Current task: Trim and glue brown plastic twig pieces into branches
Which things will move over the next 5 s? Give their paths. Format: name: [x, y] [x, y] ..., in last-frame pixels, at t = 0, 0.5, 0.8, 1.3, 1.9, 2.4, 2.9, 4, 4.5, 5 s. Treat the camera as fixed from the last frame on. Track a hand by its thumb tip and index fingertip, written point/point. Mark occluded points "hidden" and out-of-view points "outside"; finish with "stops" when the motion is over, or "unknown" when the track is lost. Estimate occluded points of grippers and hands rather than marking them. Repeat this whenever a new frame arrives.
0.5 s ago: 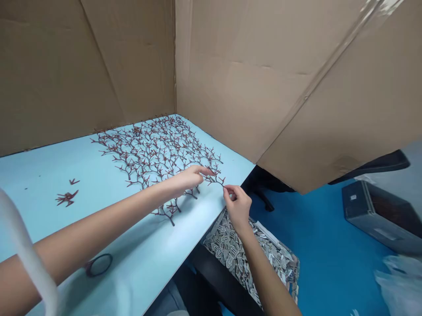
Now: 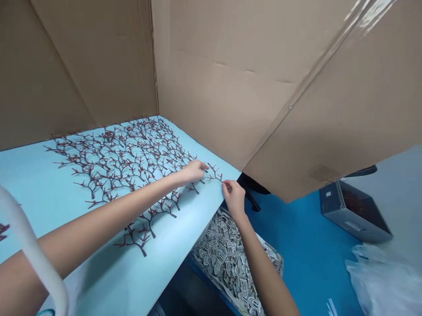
brown branch with reddish tips: [214, 176] [212, 176] [208, 163] stops
left hand: [199, 177]/[212, 173] [190, 176]/[202, 172] [151, 192]/[171, 183] unknown
right hand: [225, 183]/[221, 185] [225, 183]/[223, 182] [205, 215]/[208, 219] outside unknown

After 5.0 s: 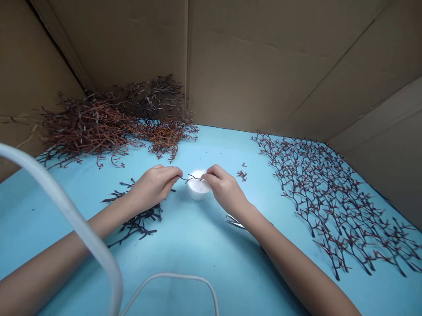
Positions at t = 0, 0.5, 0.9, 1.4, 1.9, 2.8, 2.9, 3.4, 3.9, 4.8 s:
dark brown plastic twig stem: [194, 178] [198, 173] [196, 177] [197, 172] [198, 176] [197, 171] [197, 171] [199, 173] [198, 171] [204, 173]
left hand: [179, 176]/[181, 181] [181, 176]/[185, 178] [181, 175]/[184, 180] [180, 176]/[184, 176] [184, 177]/[182, 176] [183, 176]/[183, 173] [182, 176]/[183, 174] [185, 178]/[188, 182] [183, 177]/[188, 179] [186, 176]/[193, 178]
right hand: [209, 179]/[202, 185] [219, 171]/[208, 172] [211, 172]/[209, 179] [218, 169]/[210, 172] [218, 172]/[210, 176] [219, 168]/[209, 172] [218, 168]/[210, 171] [217, 170]/[212, 175] [218, 168]/[211, 175] [225, 167]/[214, 172]

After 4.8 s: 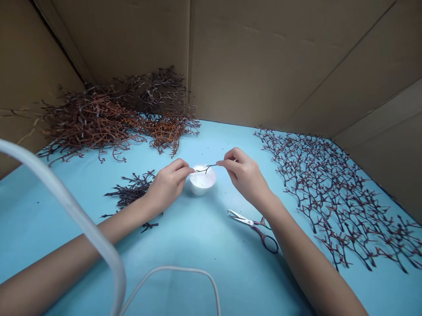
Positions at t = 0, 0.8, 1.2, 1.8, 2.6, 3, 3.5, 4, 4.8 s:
dark brown plastic twig stem: [206, 169] [210, 166] [218, 166] [219, 165] [217, 167] [215, 170] [220, 159] [278, 172] [248, 209]
left hand: [188, 171]/[195, 174] [192, 170]/[198, 171] [197, 167]/[203, 171] [201, 165]/[205, 160] [200, 168]/[202, 173] [201, 170]/[201, 178] [200, 162]/[205, 161] [213, 182]/[216, 186] [253, 231]/[257, 236]
right hand: [227, 162]/[216, 167] [232, 160]/[222, 167] [234, 160]/[227, 164] [238, 158]/[230, 164] [235, 159]/[227, 165] [231, 162]/[222, 168] [244, 154]/[234, 160] [280, 187]/[280, 182] [254, 231]/[248, 225]

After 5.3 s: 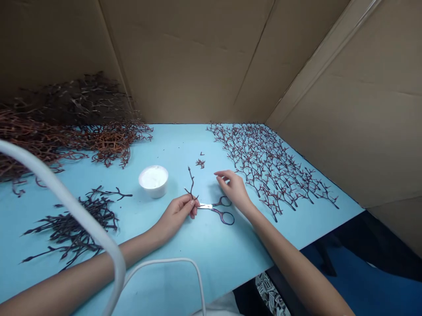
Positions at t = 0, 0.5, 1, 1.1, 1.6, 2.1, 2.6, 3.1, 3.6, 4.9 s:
dark brown plastic twig stem: [192, 186] [190, 186] [190, 186] [190, 187] [189, 187] [191, 189] [196, 191] [198, 200] [199, 203] [194, 204]
small reddish-brown twig tip: hidden [203, 172] [195, 193] [194, 193] [193, 195] [193, 200] [194, 206] [191, 214] [193, 217] [193, 220]
small reddish-brown twig tip: hidden hidden hidden hidden hidden [201, 163] [204, 168] [200, 183] [199, 186] [188, 197]
left hand: [195, 200]/[198, 209] [190, 199]/[190, 206] [191, 197]/[190, 207] [191, 197]/[190, 208] [191, 197]/[189, 208] [190, 198]/[190, 210] [189, 200]/[189, 208] [187, 206]/[179, 214] [188, 209]/[179, 217] [188, 212]/[178, 218]
right hand: [215, 180]/[210, 179] [206, 171]/[203, 174] [198, 191]/[199, 194] [197, 191]/[198, 194] [193, 194]/[194, 199] [205, 166]/[203, 161] [206, 166]/[204, 170] [203, 183]/[202, 187] [200, 185]/[203, 188] [195, 198]/[196, 203]

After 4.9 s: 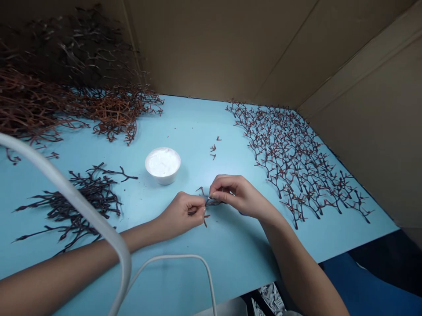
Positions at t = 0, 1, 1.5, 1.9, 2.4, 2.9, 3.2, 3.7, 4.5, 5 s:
dark brown plastic twig stem: [209, 200] [207, 188] [204, 185] stops
small reddish-brown twig tip: [206, 219] [200, 205] [197, 200] [197, 201] [197, 201] [199, 203] [199, 203] [197, 201] stops
small reddish-brown twig tip: [203, 192] [199, 182] [197, 178] stops
left hand: [200, 208]/[190, 214] [201, 193]/[197, 197] [197, 187]/[193, 194] [198, 186]/[193, 194] [198, 186]/[194, 195] [198, 187]/[193, 196] [199, 188]/[193, 197] [197, 185]/[192, 194] stops
right hand: [211, 194]/[211, 200] [201, 191]/[197, 193] [209, 183]/[209, 184] [208, 183]/[211, 182] [208, 184]/[210, 182] [208, 184]/[210, 183] [206, 185]/[209, 183] stops

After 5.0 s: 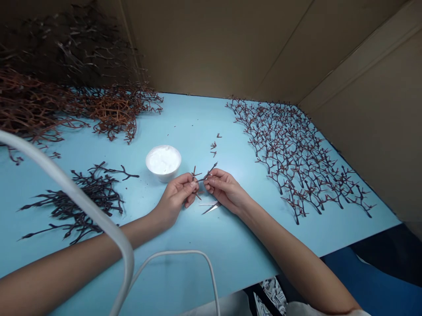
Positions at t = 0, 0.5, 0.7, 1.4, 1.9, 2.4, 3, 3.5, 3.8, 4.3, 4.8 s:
dark brown plastic twig stem: [203, 180] [203, 180] [203, 180] [203, 182] [203, 183] [208, 182] [209, 214] [206, 210] [205, 208] [204, 205] [204, 203]
small reddish-brown twig tip: [214, 154] [214, 154] [214, 154] [214, 154] [214, 154] [214, 154] [214, 154] [214, 154] [216, 154] [217, 169] [211, 187]
left hand: [200, 182]/[195, 190] [199, 183]/[195, 192] [199, 183]/[194, 193] [200, 185]/[194, 196] [202, 185]/[194, 196] [200, 188]/[196, 198] [209, 201]/[214, 202] [207, 199]/[208, 204] [207, 197]/[206, 201] [206, 193]/[203, 198] [205, 192]/[202, 198]
right hand: [208, 181]/[209, 177] [206, 180]/[209, 177] [205, 180]/[208, 178] [205, 182]/[209, 180] [205, 183]/[209, 182] [222, 168]/[218, 169] [212, 191]/[216, 199] [224, 156]/[217, 150] [219, 154]/[211, 152] [219, 169]/[215, 174] [215, 191]/[209, 195]

